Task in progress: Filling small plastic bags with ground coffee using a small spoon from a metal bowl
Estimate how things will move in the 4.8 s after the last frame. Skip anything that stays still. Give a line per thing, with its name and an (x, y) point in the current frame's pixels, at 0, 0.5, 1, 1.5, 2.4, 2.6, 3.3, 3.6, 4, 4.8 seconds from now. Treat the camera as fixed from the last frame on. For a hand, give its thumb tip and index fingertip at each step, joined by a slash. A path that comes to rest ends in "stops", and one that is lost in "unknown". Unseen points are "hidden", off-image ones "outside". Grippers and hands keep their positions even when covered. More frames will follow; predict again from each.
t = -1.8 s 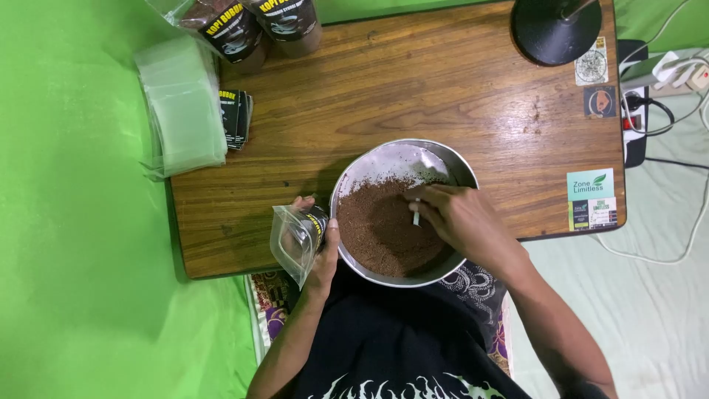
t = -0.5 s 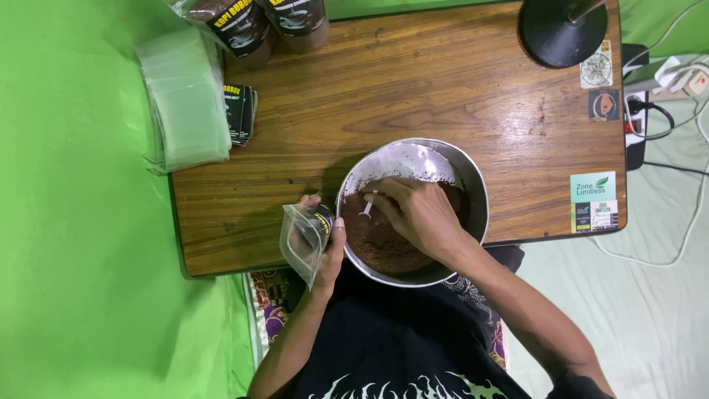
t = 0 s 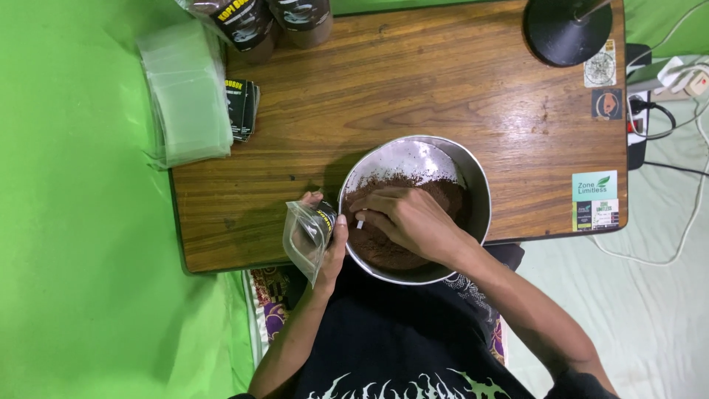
clear plastic coffee pouch with black label: (310, 234) (308, 230) (308, 227) (311, 228) (309, 229) (307, 229) (310, 230) (311, 230) (309, 230) (355, 233)
small white plastic spoon: (361, 222) (397, 222) (399, 206) (390, 205) (393, 228) (392, 212) (371, 226) (382, 231) (412, 215) (443, 208)
left hand: (344, 214)/(316, 197) (343, 212)/(317, 195) (342, 211)/(309, 193) (345, 211)/(315, 193) (344, 211)/(314, 194) (344, 213)/(311, 194) (345, 211)/(313, 192) (345, 212)/(316, 194) (346, 210)/(314, 192) (371, 244)/(334, 196)
right hand: (366, 213)/(361, 212) (399, 215)/(395, 215) (400, 202)/(396, 194) (395, 197)/(396, 195) (391, 221)/(388, 219) (398, 205)/(393, 202) (378, 213)/(372, 215) (381, 223)/(378, 224) (418, 213)/(418, 216) (456, 202)/(455, 190)

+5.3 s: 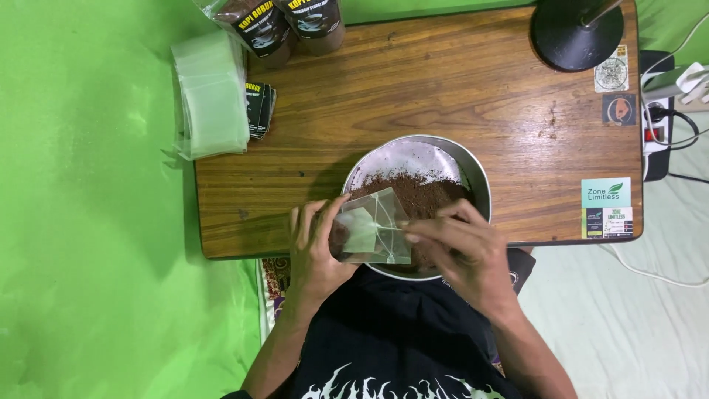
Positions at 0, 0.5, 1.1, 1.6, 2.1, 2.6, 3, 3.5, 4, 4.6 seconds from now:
clear plastic coffee pouch with black label: (370, 228) (314, 224) (392, 228) (323, 211) (387, 225) (342, 219) (333, 220) (388, 221) (331, 214) (383, 217)
small white plastic spoon: (388, 228) (417, 225) (408, 230) (426, 212) (465, 213) (448, 202) (451, 203) (438, 209) (440, 207) (450, 201)
left hand: (370, 242)/(349, 194) (336, 235)/(302, 198) (401, 252)/(376, 191) (345, 229)/(309, 190) (394, 257)/(364, 188) (361, 236)/(327, 186) (356, 242)/(315, 190) (397, 246)/(368, 186) (353, 236)/(316, 191) (393, 242)/(364, 180)
right hand: (418, 234)/(407, 230) (430, 223)/(428, 217) (437, 237)/(432, 228) (444, 212)/(442, 208) (494, 213)/(501, 198) (473, 204)/(474, 196) (477, 205)/(478, 198) (472, 214)/(470, 209) (461, 210)/(459, 203) (485, 205)/(484, 199)

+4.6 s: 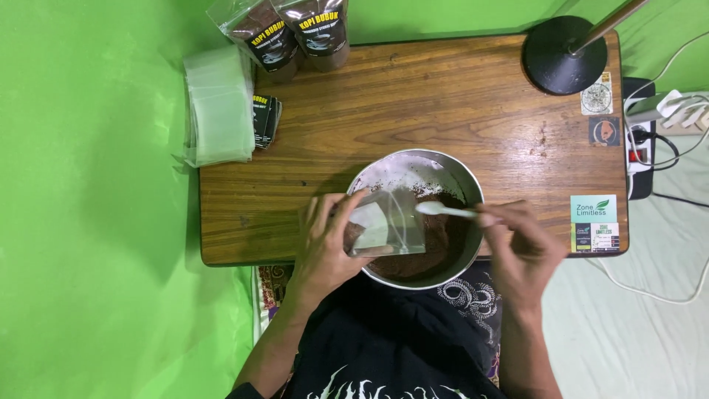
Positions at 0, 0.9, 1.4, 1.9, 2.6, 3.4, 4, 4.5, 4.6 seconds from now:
clear plastic coffee pouch with black label: (384, 224) (390, 230) (331, 227) (367, 233) (318, 228) (391, 231) (338, 230) (396, 228) (383, 226)
small white plastic spoon: (449, 211) (448, 224) (442, 224) (468, 221) (426, 222) (448, 221) (427, 219) (427, 227) (455, 219)
left hand: (394, 249)/(367, 188) (393, 251)/(373, 194) (351, 250)/(324, 198) (375, 256)/(351, 197) (344, 243)/(312, 202) (394, 255)/(378, 195) (354, 251)/(322, 200) (404, 254)/(386, 190) (391, 250)/(369, 190)
right hand: (481, 215)/(480, 209) (479, 227)/(479, 221) (460, 228)/(463, 227) (495, 223)/(494, 224) (447, 229)/(454, 226) (482, 226)/(495, 224) (450, 223)/(458, 224) (457, 233)/(469, 233) (488, 226)/(504, 229)

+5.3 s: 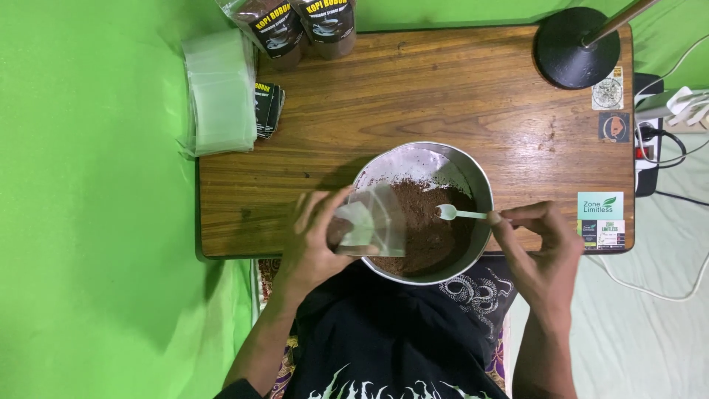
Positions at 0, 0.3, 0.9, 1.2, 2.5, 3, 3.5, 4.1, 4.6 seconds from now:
clear plastic coffee pouch with black label: (368, 224) (406, 228) (334, 218) (353, 223) (320, 226) (389, 225) (346, 219) (359, 225) (389, 221)
small white plastic spoon: (465, 214) (426, 230) (423, 218) (443, 210) (422, 213) (435, 223) (442, 206) (453, 210) (447, 222)
left hand: (377, 249)/(351, 188) (410, 253)/(395, 188) (356, 238)/(325, 187) (366, 245)/(337, 190) (341, 245)/(312, 197) (393, 252)/(376, 185) (360, 241)/(333, 184) (370, 246)/(346, 187) (391, 246)/(376, 182)
right hand: (490, 220)/(503, 218) (454, 242)/(461, 234) (445, 221)/(449, 220) (465, 213)/(474, 212) (441, 218)/(451, 218) (463, 229)/(472, 222) (471, 216)/(478, 213) (475, 216)/(486, 211) (477, 230)/(487, 230)

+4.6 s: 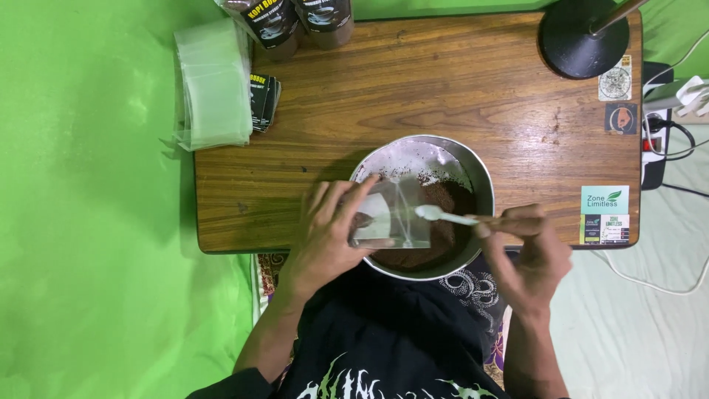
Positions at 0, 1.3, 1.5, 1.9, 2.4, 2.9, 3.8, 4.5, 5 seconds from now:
clear plastic coffee pouch with black label: (389, 215) (405, 219) (372, 214) (319, 208) (378, 223) (345, 215) (408, 226) (341, 215) (408, 229)
small white plastic spoon: (449, 216) (431, 221) (455, 205) (412, 212) (440, 216) (442, 210) (423, 231) (435, 218) (423, 235)
left hand: (391, 241)/(375, 175) (402, 243)/(393, 180) (382, 234)/(355, 172) (341, 230)/(304, 182) (379, 247)/(365, 185) (361, 238)/(332, 180) (402, 247)/(394, 183) (359, 237)/(327, 181) (409, 259)/(399, 188)
right hand: (480, 224)/(490, 225) (467, 230)/(473, 229) (485, 213)/(492, 210) (430, 219)/(445, 232) (467, 222)/(474, 219) (470, 218)/(475, 214) (452, 243)/(458, 238) (457, 228)/(461, 223) (452, 243)/(453, 239)

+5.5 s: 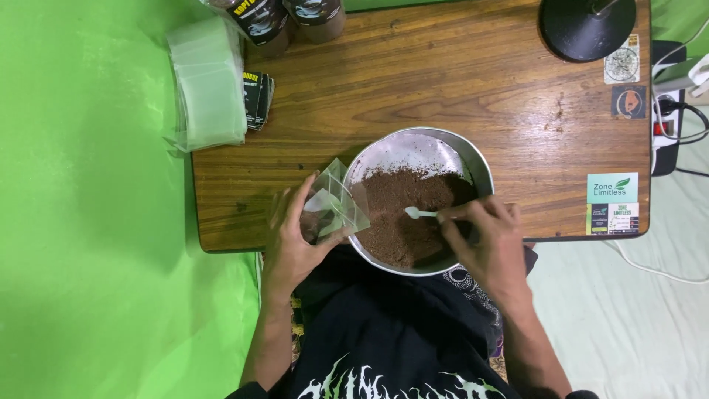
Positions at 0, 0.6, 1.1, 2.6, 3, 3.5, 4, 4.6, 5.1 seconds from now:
clear plastic coffee pouch with black label: (335, 206) (382, 217) (334, 217) (327, 214) (380, 221) (329, 212) (368, 215) (335, 209) (353, 217)
small white plastic spoon: (424, 214) (430, 218) (430, 197) (412, 201) (397, 223) (409, 210) (456, 202) (427, 204) (452, 203)
left hand: (355, 229)/(317, 173) (384, 243)/(363, 177) (353, 237)/(324, 178) (345, 235)/(309, 177) (385, 249)/(365, 178) (352, 235)/(316, 178) (381, 251)/(349, 176) (353, 234)/(319, 176) (367, 244)/(339, 177)
right hand: (447, 223)/(452, 220) (456, 224)/(460, 219) (455, 208)/(460, 203) (437, 210)/(443, 209) (432, 232)/(434, 227) (428, 213)/(436, 216) (485, 212)/(501, 208) (458, 212)/(462, 209) (478, 209)/(485, 204)

